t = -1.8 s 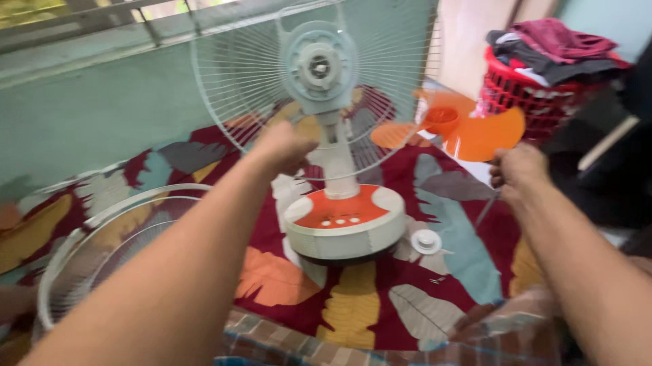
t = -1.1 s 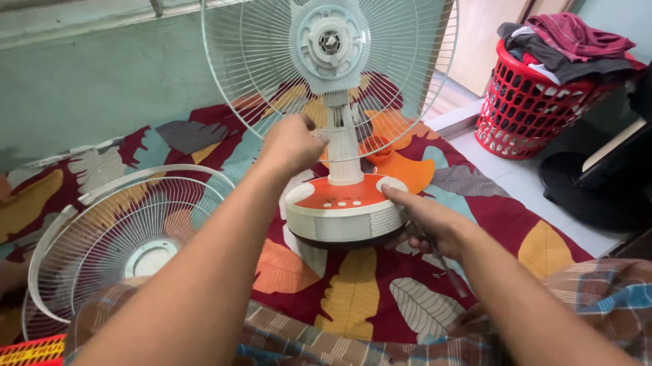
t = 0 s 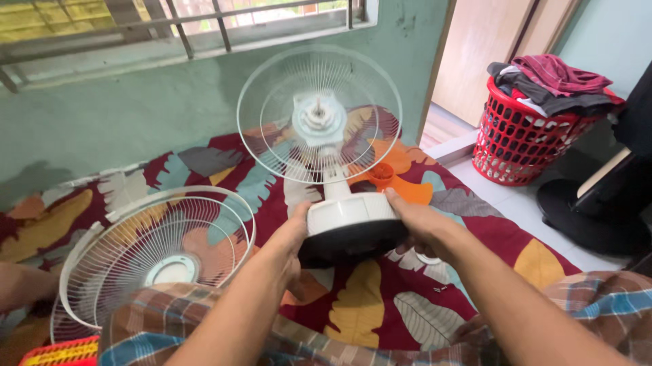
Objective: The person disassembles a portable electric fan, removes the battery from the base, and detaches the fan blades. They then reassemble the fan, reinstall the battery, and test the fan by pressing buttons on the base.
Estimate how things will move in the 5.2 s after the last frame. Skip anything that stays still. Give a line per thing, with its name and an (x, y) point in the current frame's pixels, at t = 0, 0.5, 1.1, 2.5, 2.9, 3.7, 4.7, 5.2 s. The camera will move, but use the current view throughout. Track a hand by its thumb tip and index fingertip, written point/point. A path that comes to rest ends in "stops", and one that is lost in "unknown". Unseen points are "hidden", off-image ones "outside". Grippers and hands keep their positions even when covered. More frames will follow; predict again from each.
white and orange table fan: (333, 178) (337, 179) (342, 176) (352, 155) (352, 149) (339, 161) (337, 168) (344, 166)
screwdriver: hidden (470, 274) (526, 248) (449, 263) (448, 262) (440, 274) (446, 276) (449, 274)
left hand: (308, 204)/(324, 229) (347, 227)/(318, 183) (356, 221)/(337, 173) (334, 114)/(280, 83) (344, 170)/(256, 60) (363, 189)/(309, 150) (261, 152)/(286, 153) (260, 158)/(287, 154)
right hand: (390, 190)/(384, 230) (420, 203)/(421, 216) (511, 178)/(504, 186) (437, 156)/(420, 191) (437, 151)/(422, 184) (422, 162)/(413, 207) (428, 162)/(413, 203) (435, 163)/(423, 204)

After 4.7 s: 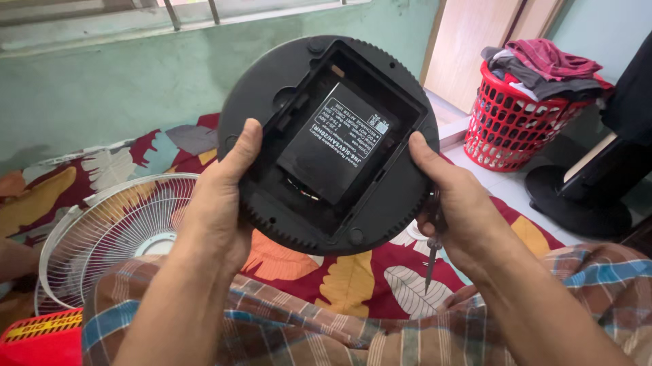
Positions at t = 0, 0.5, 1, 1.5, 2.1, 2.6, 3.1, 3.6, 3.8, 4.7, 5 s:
white and orange table fan: (328, 144) (335, 142) (332, 143) (335, 140) (335, 139) (370, 126) (353, 157) (360, 194) (336, 146) (301, 170) (295, 173)
screwdriver: (433, 249) (436, 248) (435, 247) (436, 248) (437, 245) (460, 226) (449, 255) (504, 284) (513, 327) hidden hidden
left hand: (251, 125)/(276, 129) (250, 133)/(278, 130) (240, 135)/(269, 132) (243, 130)/(276, 122) (299, 214)/(283, 161) (344, 161)/(318, 112) (308, 188)/(346, 186) (347, 193)/(367, 187) (347, 160)/(356, 151) (333, 184)/(293, 154) (323, 194)/(293, 167)
right hand: (418, 139)/(402, 180) (425, 140)/(413, 181) (422, 140)/(410, 183) (426, 140)/(411, 183) (431, 133)/(423, 177) (466, 113)/(450, 145) (447, 154)/(428, 188) (479, 247)/(463, 264) (495, 238)/(461, 239) (379, 233)/(397, 225) (374, 238)/(393, 234)

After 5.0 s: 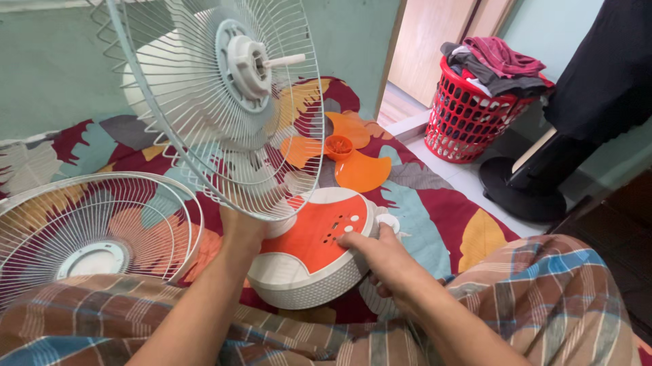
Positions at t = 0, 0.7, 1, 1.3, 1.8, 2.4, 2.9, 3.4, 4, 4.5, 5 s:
white and orange table fan: (255, 168) (258, 174) (260, 182) (263, 179) (262, 179) (265, 172) stops
screwdriver: hidden hidden (416, 304) (422, 307) (421, 306) (395, 299) (399, 304) (404, 316) stops
left hand: (286, 190)/(252, 161) (350, 286)/(323, 233) (347, 296)/(336, 245) (348, 295)/(334, 241) (343, 304)/(339, 231) (315, 304)/(313, 229) (308, 305)/(315, 231) (307, 304)/(312, 234) (307, 308)/(312, 236) (311, 312)/(314, 233) (313, 308)/(302, 241)
right hand: (342, 236)/(361, 231) (347, 222)/(362, 235) (348, 229)/(357, 255) (350, 224)/(361, 255) (348, 224)/(352, 253) (337, 229)/(340, 258) (335, 230)/(337, 258) stops

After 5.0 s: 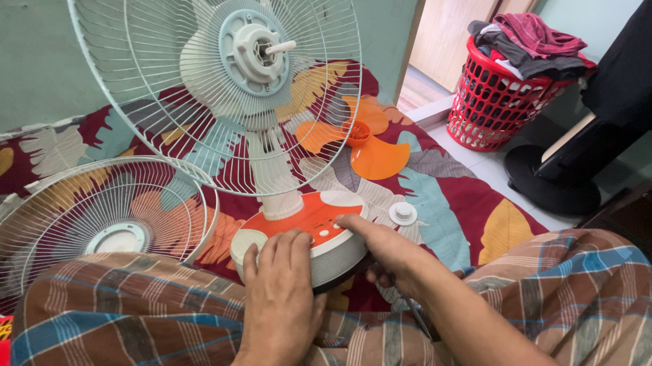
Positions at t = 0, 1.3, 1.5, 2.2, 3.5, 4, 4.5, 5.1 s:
white and orange table fan: (271, 158) (271, 156) (272, 156) (280, 161) stops
screwdriver: (414, 310) (419, 321) (420, 294) (424, 199) (387, 136) (346, 194) (470, 38) (464, 183)
left hand: (320, 297)/(309, 230) (291, 170)/(285, 160) (294, 172)/(287, 158) (303, 185)/(287, 158) (305, 183)/(289, 156) (308, 183)/(290, 156) (310, 184)/(296, 159) (309, 186)/(290, 161)
right hand: (340, 219)/(346, 250) (343, 228)/(348, 257) (359, 211)/(367, 231) (386, 126)/(388, 138) (351, 109)/(349, 123) (291, 75)/(285, 106) (420, 51)/(451, 38) (424, 78)/(427, 88)

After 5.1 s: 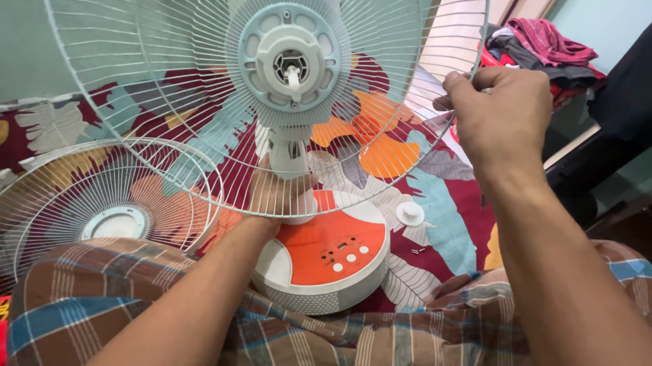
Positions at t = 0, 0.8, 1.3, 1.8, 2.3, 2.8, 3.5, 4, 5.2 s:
white and orange table fan: (288, 158) (286, 156) (287, 152) (287, 151) (283, 151) (285, 150) (286, 150) (289, 153) (282, 136)
screwdriver: (482, 188) (480, 194) (467, 168) (457, 162) (454, 165) (451, 158) (451, 159) (468, 174) (397, 281)
left hand: (314, 181)/(294, 154) (311, 182)/(297, 160) (311, 183)/(298, 148) (312, 182)/(299, 148) (306, 179)/(304, 155) (307, 180)/(306, 160) (309, 177)/(301, 157) (312, 177)/(300, 155) (295, 147)/(288, 121)
right hand: (448, 74)/(449, 85) (445, 77)/(442, 87) (439, 63)/(433, 78) (431, 62)/(427, 73) (430, 57)/(425, 74) (429, 55)/(423, 68) (427, 58)/(423, 77) (442, 63)/(438, 80) (348, 219)/(346, 236)

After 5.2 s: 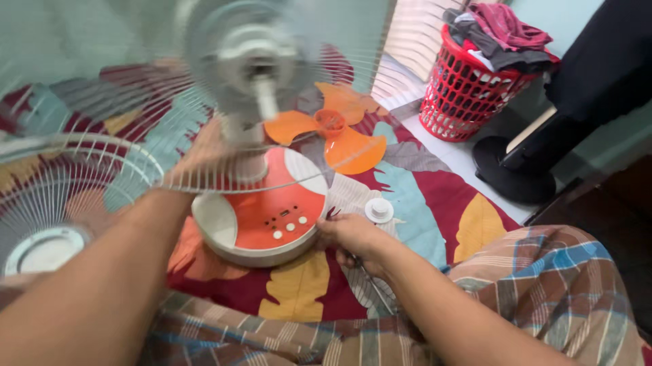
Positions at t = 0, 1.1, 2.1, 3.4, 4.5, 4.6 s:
white and orange table fan: (247, 142) (265, 131) (261, 131) (269, 130) (263, 135) (263, 135)
screwdriver: (373, 285) (418, 183) (418, 164) (418, 198) (352, 292) (348, 287)
left hand: (260, 152)/(254, 125) (262, 189)/(219, 189) (261, 188)/(217, 191) (261, 190)/(207, 193) (278, 226)/(236, 233) (278, 225)/(236, 233)
right hand: (321, 224)/(320, 241) (404, 81)/(394, 88) (398, 60)/(390, 68) (406, 91)/(422, 85) (304, 223)/(307, 236) (305, 223)/(307, 238)

